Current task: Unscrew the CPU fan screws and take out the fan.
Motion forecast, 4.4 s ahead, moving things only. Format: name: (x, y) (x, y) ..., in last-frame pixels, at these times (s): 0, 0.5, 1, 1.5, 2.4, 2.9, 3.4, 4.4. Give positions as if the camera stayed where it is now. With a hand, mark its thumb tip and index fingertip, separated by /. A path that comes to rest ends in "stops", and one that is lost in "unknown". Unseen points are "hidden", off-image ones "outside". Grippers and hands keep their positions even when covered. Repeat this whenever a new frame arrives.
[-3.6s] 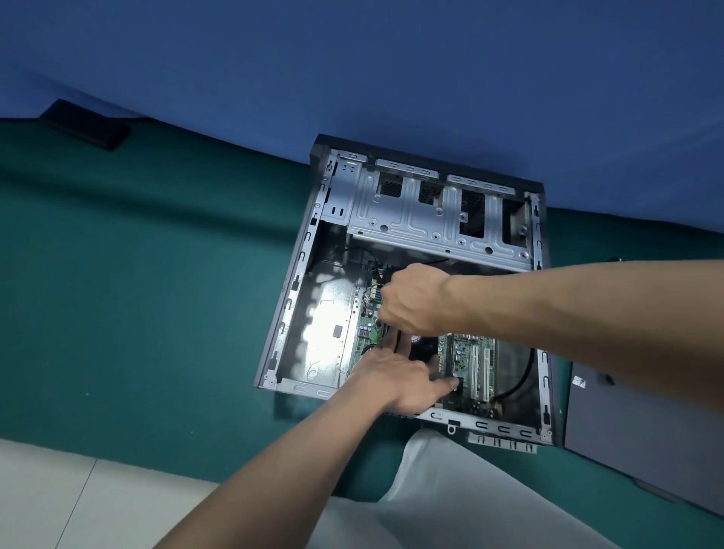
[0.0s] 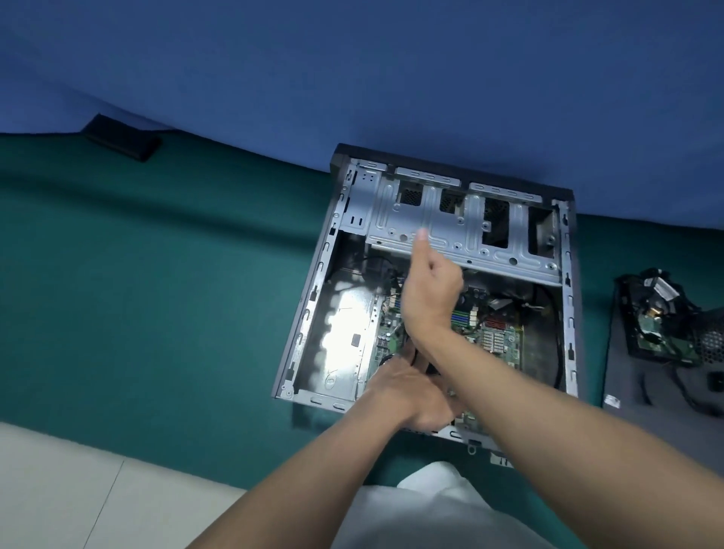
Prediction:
left hand: (449, 392)/(443, 376) (472, 391)/(457, 362) (473, 394)/(457, 363) (473, 391)/(458, 362) (473, 392)/(457, 363) (470, 390)/(456, 362) (474, 393)/(458, 363) (476, 395)/(458, 368)
right hand: (419, 232)/(414, 277) (405, 238)/(406, 273) (385, 250)/(410, 297) (411, 299)/(427, 305) (419, 297)/(435, 303) (412, 305)/(430, 309) (418, 294)/(423, 304) (393, 302)/(408, 312)

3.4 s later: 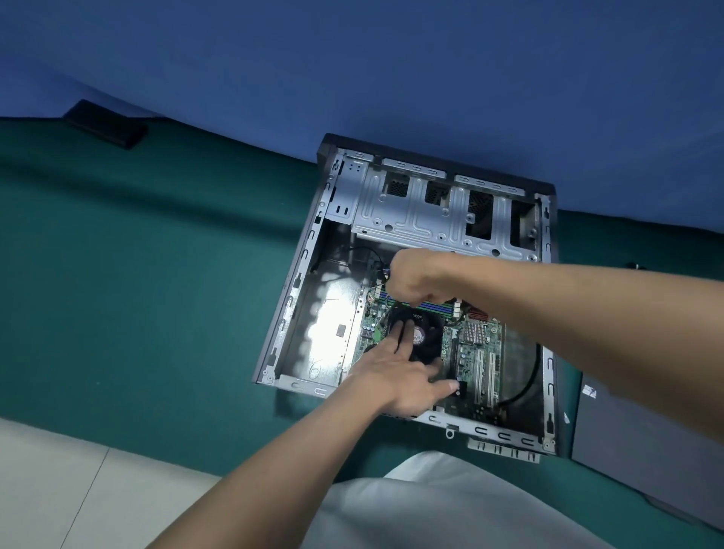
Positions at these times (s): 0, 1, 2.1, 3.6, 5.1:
yellow-handled screwdriver: hidden hidden hidden (445, 313) (414, 328)
left hand: (454, 381)/(441, 353) (456, 382)/(440, 358) (455, 381)/(439, 358) (376, 323)/(379, 326) (397, 360)/(401, 296)
right hand: (401, 283)/(405, 293) (376, 290)/(390, 299) (393, 293)/(401, 303) (429, 306)/(437, 315) (398, 326)/(404, 326)

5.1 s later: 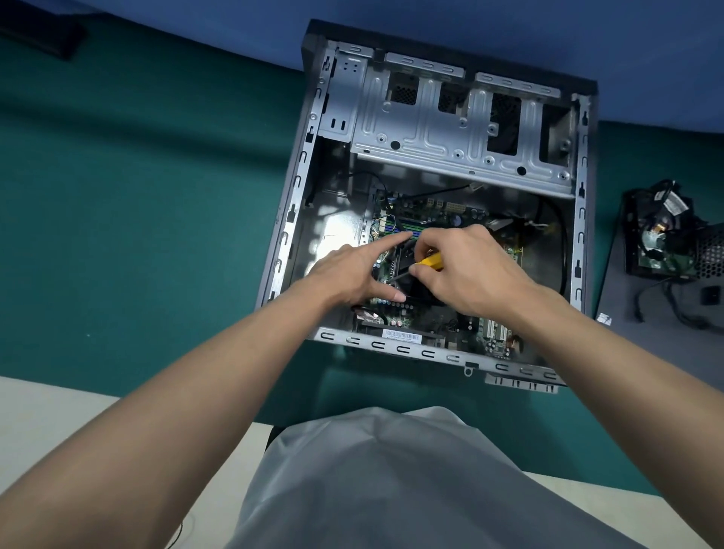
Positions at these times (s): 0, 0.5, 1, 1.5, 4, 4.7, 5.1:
yellow-handled screwdriver: (429, 263) (416, 262) (403, 261) hidden hidden hidden hidden
left hand: (409, 297)/(410, 228) (408, 297)/(405, 241) (411, 299)/(404, 239) (398, 292)/(404, 237) (397, 291)/(383, 267) (391, 286)/(395, 241) (408, 301)/(397, 238)
right hand: (410, 261)/(418, 260) (401, 269)/(420, 268) (395, 241)/(410, 268) (395, 271)/(406, 292) unknown

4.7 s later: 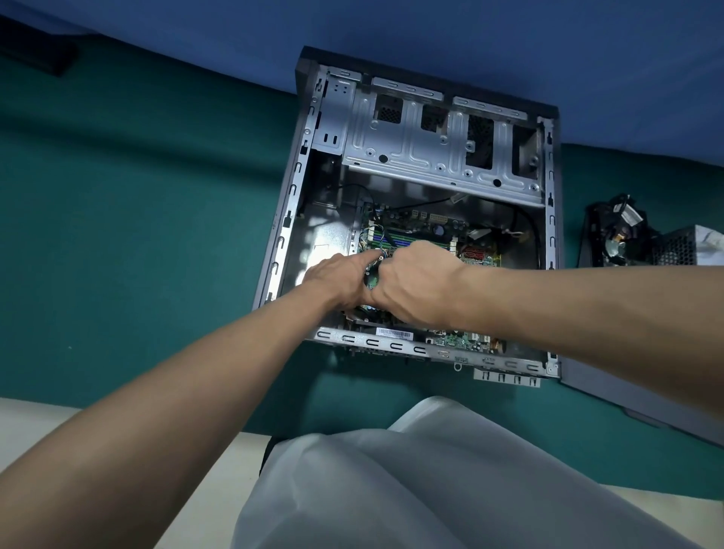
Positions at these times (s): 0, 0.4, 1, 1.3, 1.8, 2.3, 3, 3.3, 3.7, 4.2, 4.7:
yellow-handled screwdriver: hidden hidden (400, 270) (392, 261) (397, 255) (402, 250) (390, 256) (397, 243) (390, 259) (395, 270) hidden
left hand: (380, 291)/(382, 249) (397, 305)/(384, 247) (397, 303)/(380, 249) (397, 303)/(377, 259) (364, 291)/(370, 270) (398, 299)/(382, 245) (390, 296)/(378, 252) (397, 302)/(374, 259) (391, 298)/(377, 258) (399, 302)/(380, 253) (405, 299)/(379, 278)

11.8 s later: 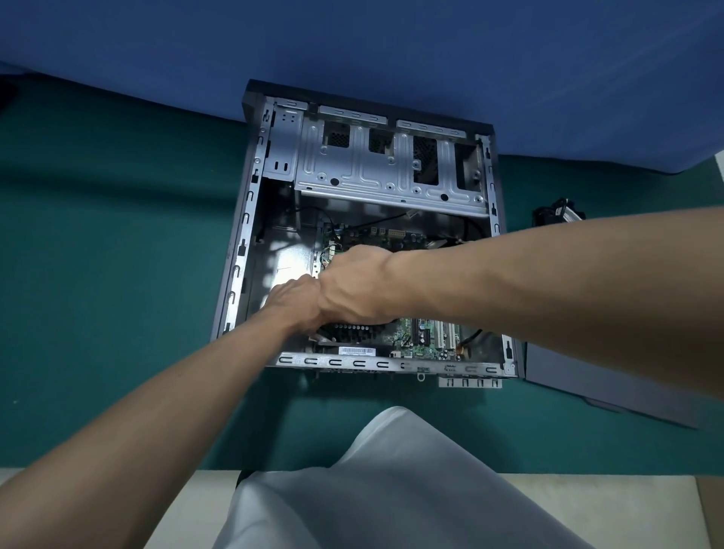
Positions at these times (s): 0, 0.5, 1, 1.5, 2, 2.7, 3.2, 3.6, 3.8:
yellow-handled screwdriver: hidden hidden hidden (362, 304) (371, 295) (322, 257) (322, 275) (321, 274) (337, 271)
left hand: (337, 299)/(323, 303) (359, 319)/(334, 293) (361, 320)/(341, 272) (328, 330)/(325, 303) (319, 324)/(329, 293) (306, 319)/(319, 280) (304, 318)/(310, 296) (304, 318)/(314, 295) (309, 321)/(318, 288)

